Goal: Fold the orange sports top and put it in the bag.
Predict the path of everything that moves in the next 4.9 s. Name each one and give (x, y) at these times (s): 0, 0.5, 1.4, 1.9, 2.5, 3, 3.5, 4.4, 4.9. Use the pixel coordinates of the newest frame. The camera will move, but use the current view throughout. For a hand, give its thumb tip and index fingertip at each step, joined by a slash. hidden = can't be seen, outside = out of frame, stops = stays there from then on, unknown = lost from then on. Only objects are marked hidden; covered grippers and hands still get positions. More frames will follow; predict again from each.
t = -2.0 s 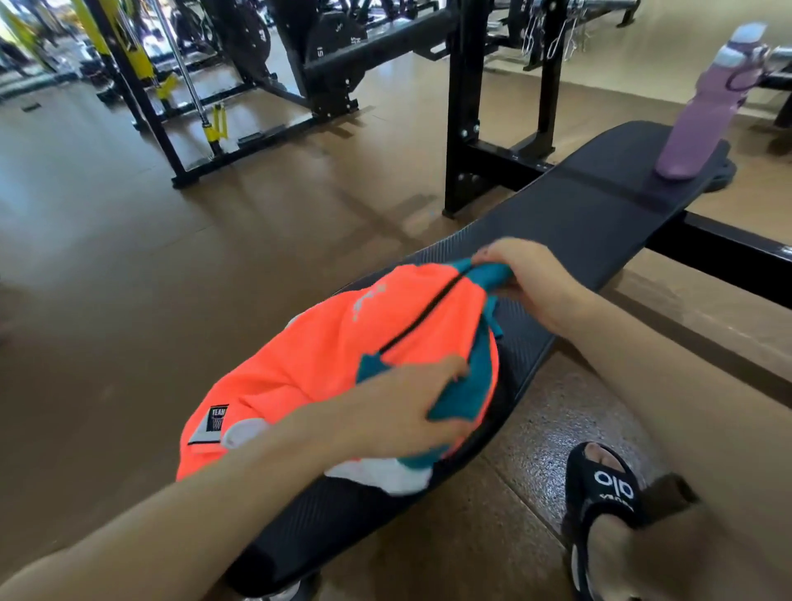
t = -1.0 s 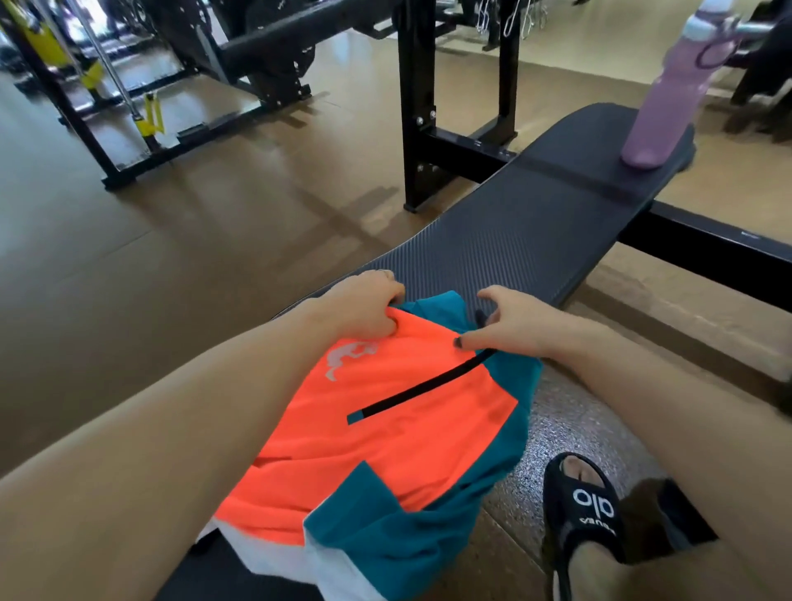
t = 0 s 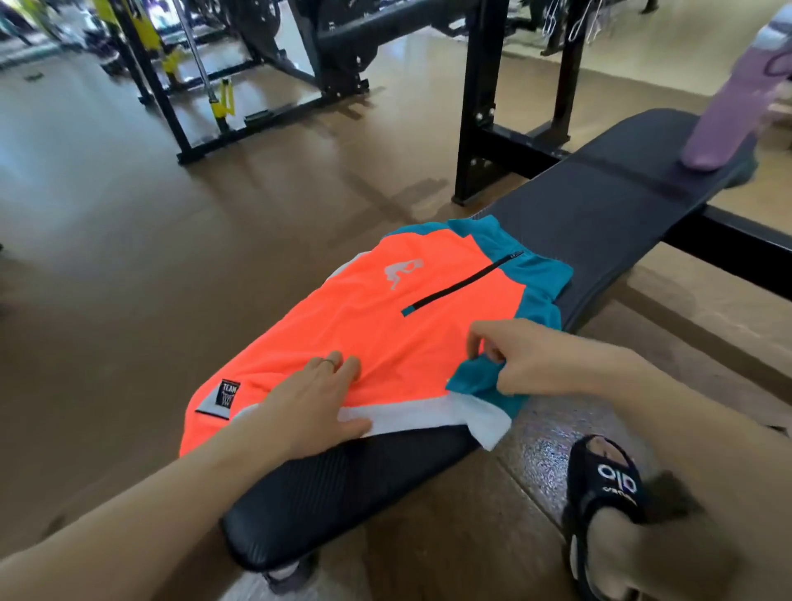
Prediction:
orange and teal sports top: (371, 335) (372, 342) (374, 379) (361, 381) (363, 383) (353, 396) (365, 399) (394, 393) (388, 371)
left hand: (371, 420)/(355, 374) (305, 439)/(301, 408) (224, 473)/(196, 496) (183, 496)/(199, 488) (211, 489)/(232, 480) (169, 543)/(161, 553) (167, 590)/(137, 579) (402, 275)/(364, 251) (404, 248)/(391, 252)
right hand: (513, 379)/(479, 363) (419, 446)/(410, 401) (423, 504)/(416, 468) (398, 464)/(409, 459) (394, 422)/(413, 424) (412, 473)/(410, 461) (424, 492)/(420, 479) (504, 300)/(521, 257) (532, 271)/(525, 271)

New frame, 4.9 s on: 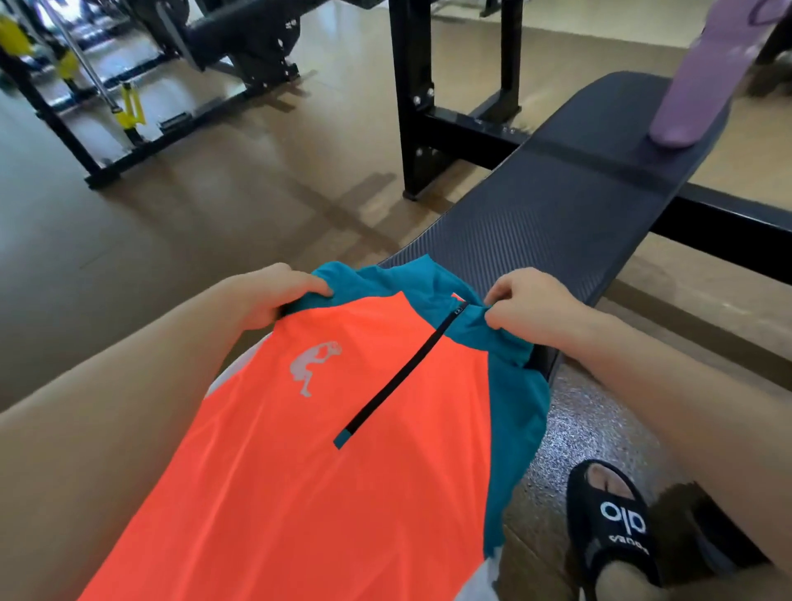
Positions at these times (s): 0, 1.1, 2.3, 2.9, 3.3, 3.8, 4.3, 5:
orange and teal sports top: (328, 477) (336, 456) (328, 463) (331, 524) (341, 490) (308, 493) (310, 492) (327, 548)
left hand: (334, 298)/(322, 301) (300, 256)/(294, 214) (500, 426)/(473, 353) (398, 406)/(386, 351) (337, 354)/(329, 312) (425, 408)/(413, 336) (515, 590)/(527, 485) outside
right hand: (494, 316)/(487, 318) (524, 308)/(510, 291) (514, 475)/(511, 423) (527, 381)/(523, 364) (387, 367)/(388, 318) (484, 334)/(504, 281) (541, 388)/(550, 378) (587, 509)/(566, 491)

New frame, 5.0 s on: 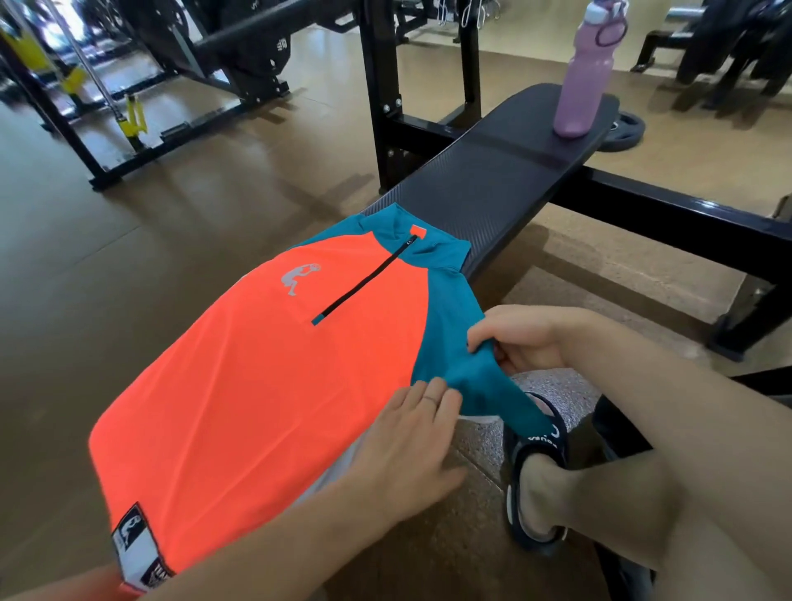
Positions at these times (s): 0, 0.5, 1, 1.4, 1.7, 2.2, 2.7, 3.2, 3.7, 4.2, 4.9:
orange and teal sports top: (291, 372) (280, 379) (275, 378) (272, 379) (271, 375) (269, 375) (260, 364) (262, 365) (264, 366) (268, 366) (308, 354)
left hand: (463, 474)/(452, 420) (442, 368)/(432, 359) (425, 369)/(421, 362) (295, 354)/(308, 350) (311, 325)/(303, 346) (332, 369)/(317, 361) (336, 388)/(306, 364) (391, 436)/(402, 425) (402, 430)/(415, 416) (377, 372)/(375, 326) (327, 231)/(341, 222)
right hand: (467, 352)/(457, 347) (425, 318)/(433, 305) (414, 300)/(419, 295) (385, 282)/(399, 249) (431, 279)/(434, 267) (438, 287)/(430, 269) (442, 263)/(438, 262) (442, 260)/(432, 258) (441, 267)/(430, 257) (384, 287)/(383, 273) (359, 215)/(364, 214)

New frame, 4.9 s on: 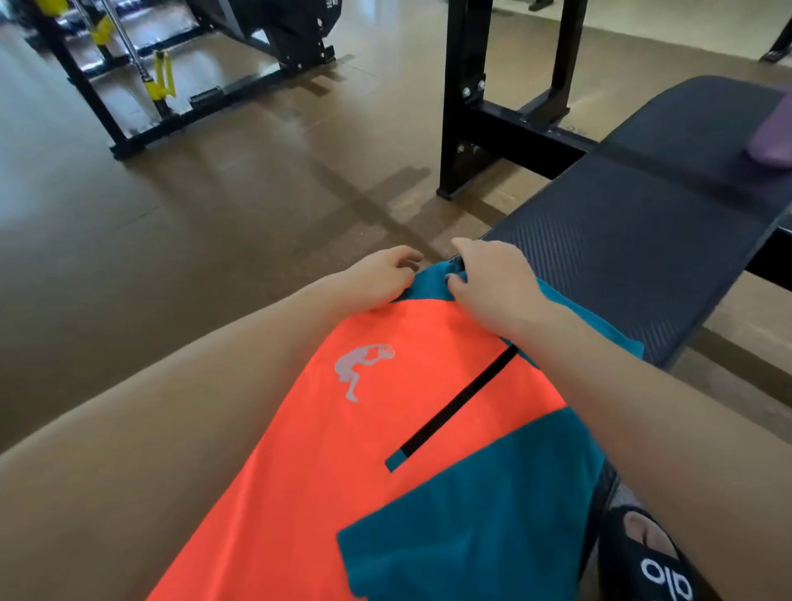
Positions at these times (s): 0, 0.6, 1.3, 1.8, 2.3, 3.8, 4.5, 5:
orange and teal sports top: (365, 477) (365, 455) (350, 461) (341, 470) (353, 519) (317, 566) outside outside
left hand: (400, 283)/(419, 265) (426, 287)/(423, 277) (392, 282)/(378, 276) (283, 297)/(295, 286) (254, 467)/(283, 447) outside outside outside
right hand: (456, 271)/(462, 268) (449, 272)/(433, 240) (464, 271)/(441, 248) (469, 276)/(454, 272) (472, 312)/(443, 276) outside outside outside

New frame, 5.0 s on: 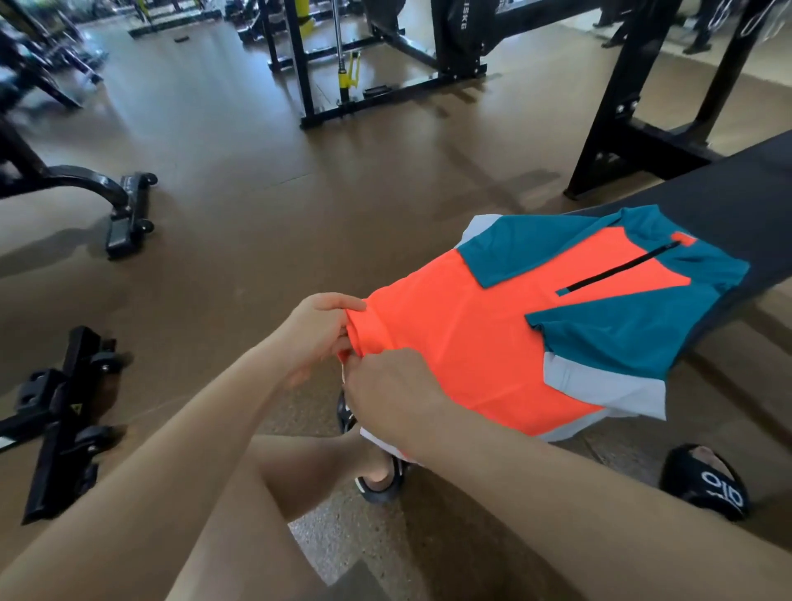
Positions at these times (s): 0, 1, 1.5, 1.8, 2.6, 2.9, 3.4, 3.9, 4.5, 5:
orange and teal sports top: (520, 328) (598, 310) (608, 286) (614, 296) (596, 294) (604, 294) (608, 292) (594, 118) (592, 288) (595, 287)
left hand: (338, 327)/(365, 316) (543, 194)/(555, 188) (612, 155)/(606, 159) (628, 173)/(628, 177) (531, 273)/(479, 259) (551, 281)/(532, 291) (531, 253)/(530, 257) (520, 70)/(527, 71) (536, 313)/(517, 322) (510, 285)/(503, 289)
right hand: (360, 378)/(348, 368) (697, 304)/(687, 298) (753, 283)/(749, 288) (767, 284)/(768, 285) (673, 235)/(699, 233) (678, 242)/(687, 249) (691, 233)/(697, 232) (725, 70)/(735, 48) (687, 258)/(713, 252) (700, 265)/(696, 248)

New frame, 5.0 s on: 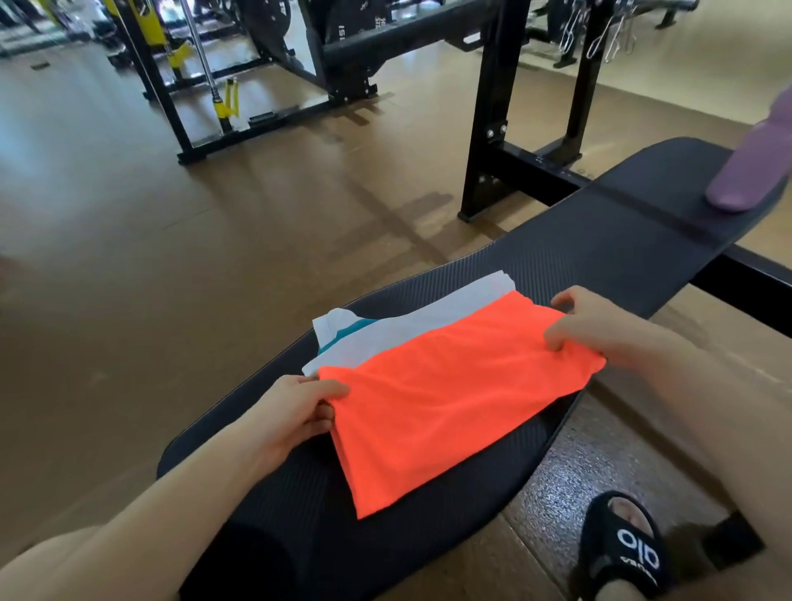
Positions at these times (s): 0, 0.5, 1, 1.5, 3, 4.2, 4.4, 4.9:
orange and teal sports top: (445, 378) (447, 385) (449, 391) (444, 374) (443, 381) (455, 379) (449, 395) (486, 409)
left hand: (347, 392)/(344, 394) (327, 362)/(316, 335) (329, 366)/(315, 341) (325, 356)/(332, 320) (368, 330)/(345, 348) (344, 371)/(330, 379) (339, 385)/(335, 382) (383, 375)/(401, 367)
right hand: (546, 343)/(548, 311) (541, 344)/(535, 330) (454, 320)/(428, 283) (366, 355)/(354, 346) (385, 315)/(374, 318) (363, 401)/(363, 348) (362, 418)/(355, 366) (375, 469)/(388, 373)

